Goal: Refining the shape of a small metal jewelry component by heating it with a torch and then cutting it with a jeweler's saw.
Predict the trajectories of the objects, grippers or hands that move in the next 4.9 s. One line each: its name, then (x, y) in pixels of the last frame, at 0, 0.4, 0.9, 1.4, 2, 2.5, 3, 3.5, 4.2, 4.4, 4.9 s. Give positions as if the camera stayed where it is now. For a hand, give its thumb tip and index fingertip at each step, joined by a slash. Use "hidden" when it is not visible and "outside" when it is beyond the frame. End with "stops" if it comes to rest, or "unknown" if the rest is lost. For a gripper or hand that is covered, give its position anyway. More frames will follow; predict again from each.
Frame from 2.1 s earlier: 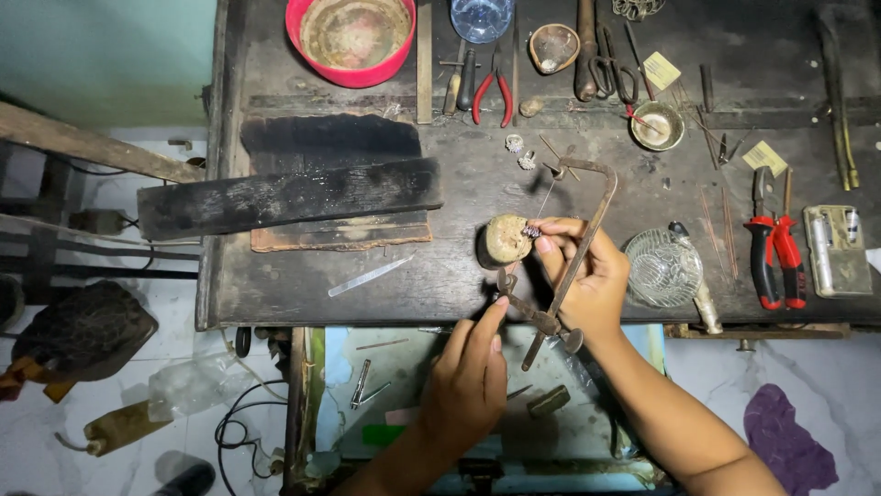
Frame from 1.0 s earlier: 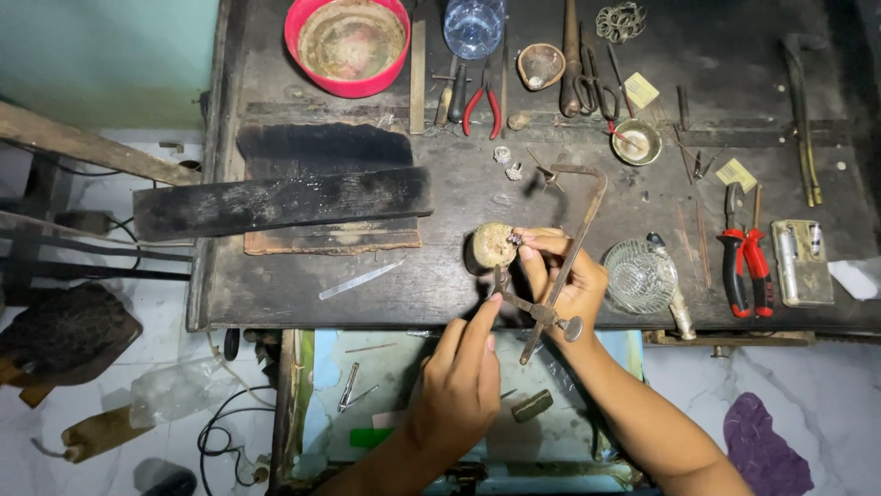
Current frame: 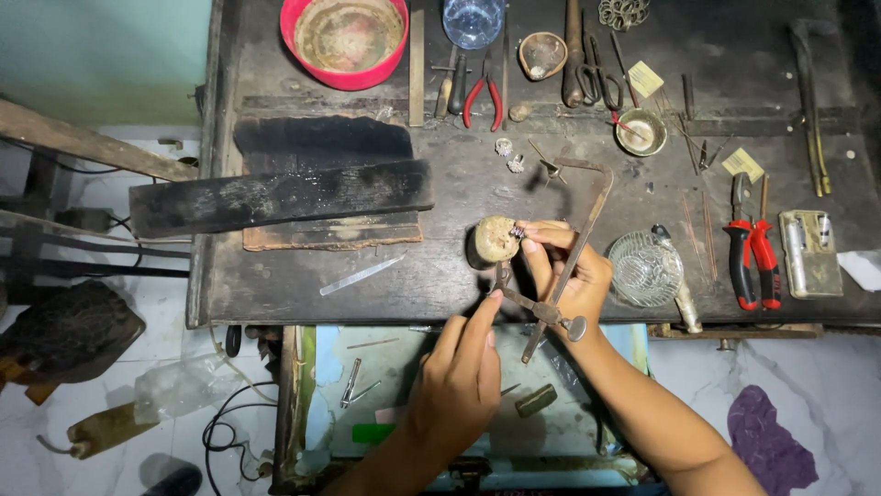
jeweler's saw: (577, 252) (576, 252) (573, 252) (569, 268) (567, 273) (566, 283) (563, 289) (568, 279) (563, 289) (576, 260) (569, 275)
left hand: (484, 337)/(498, 295) (486, 336)/(498, 294) (485, 333)/(496, 292) (477, 352)/(490, 311) (471, 359)/(487, 319) (469, 370)/(483, 328) (468, 372)/(483, 331) (474, 357)/(487, 314) (467, 377)/(478, 333) (480, 340)/(491, 299) (476, 348)/(488, 308)

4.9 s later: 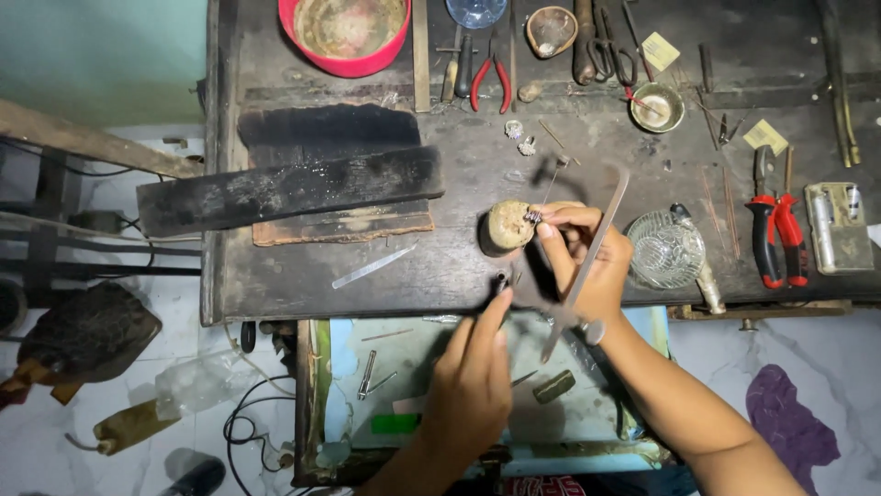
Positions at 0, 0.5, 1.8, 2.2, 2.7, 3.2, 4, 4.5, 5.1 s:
jeweler's saw: (591, 256) (583, 272) (498, 207) (484, 210) (468, 230) (473, 214) (467, 230) (468, 223) (462, 240)
left hand: (495, 334)/(506, 293) (485, 361)/(495, 318) (488, 323)/(497, 288) (484, 325)/(491, 290) (472, 346)/(482, 310) (479, 330)/(488, 299) (477, 342)/(488, 311) (474, 339)/(485, 307) (466, 354)/(475, 320)

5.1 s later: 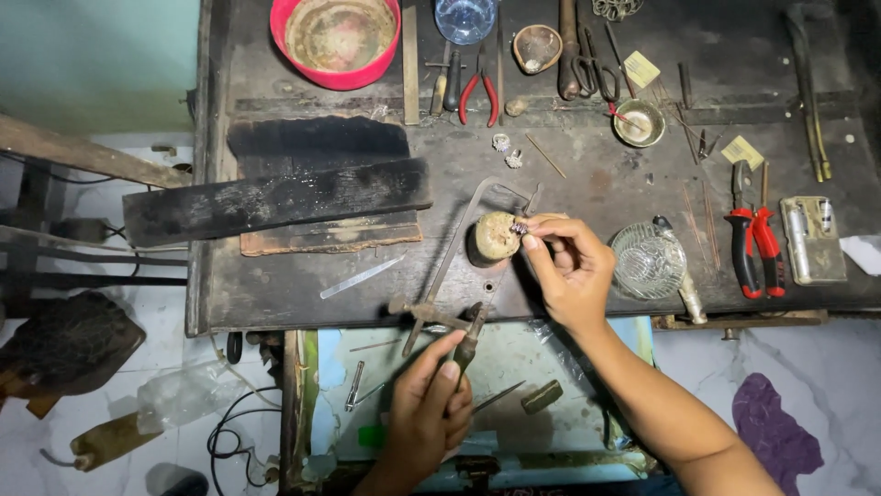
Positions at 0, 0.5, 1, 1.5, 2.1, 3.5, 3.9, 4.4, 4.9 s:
jeweler's saw: (450, 251) (591, 255) (584, 248) (580, 257) (572, 271) (469, 268) (461, 272) (458, 274) (463, 268)
small metal jewelry piece: (519, 229) (518, 226) (518, 227) (519, 227) (518, 227) (613, 292) (610, 316) (594, 309) (547, 229)
left hand: (454, 364)/(464, 331) (493, 343)/(501, 301) (492, 336)/(494, 308) (483, 343)/(493, 302) (473, 360)/(483, 320) (461, 361)/(464, 330) (458, 360)/(464, 391) stops
right hand: (529, 237)/(533, 236) (529, 234)/(530, 233) (527, 234)/(530, 233) (529, 235)/(531, 232) (527, 234)/(532, 234) (611, 309)/(659, 284) (602, 331)/(667, 306) (579, 324)/(648, 287) (562, 235)/(555, 221)

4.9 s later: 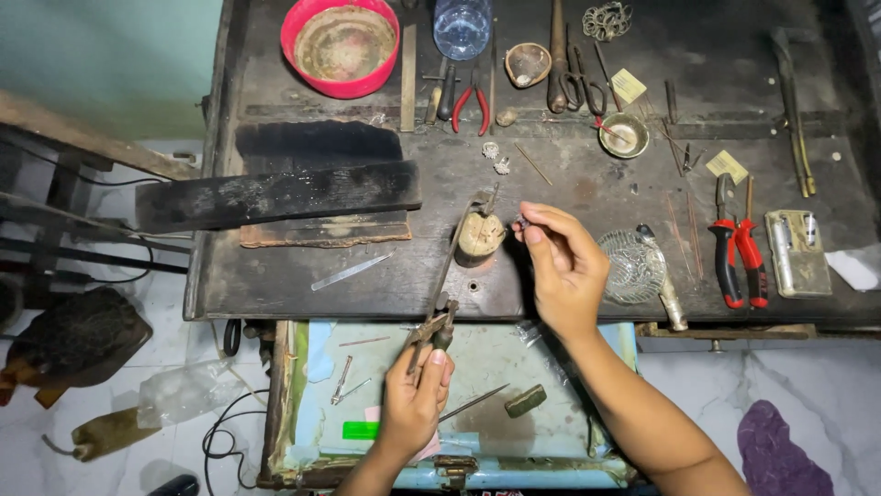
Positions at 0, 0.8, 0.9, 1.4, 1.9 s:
jeweler's saw: (446, 265) (536, 247) (536, 247) (534, 245) (546, 247)
small metal jewelry piece: (520, 225) (496, 227) stops
left hand: (440, 354)/(444, 382) (458, 333)/(462, 294) (457, 330)/(462, 293) stops
right hand: (533, 230)/(528, 217) (500, 234)/(504, 225) stops

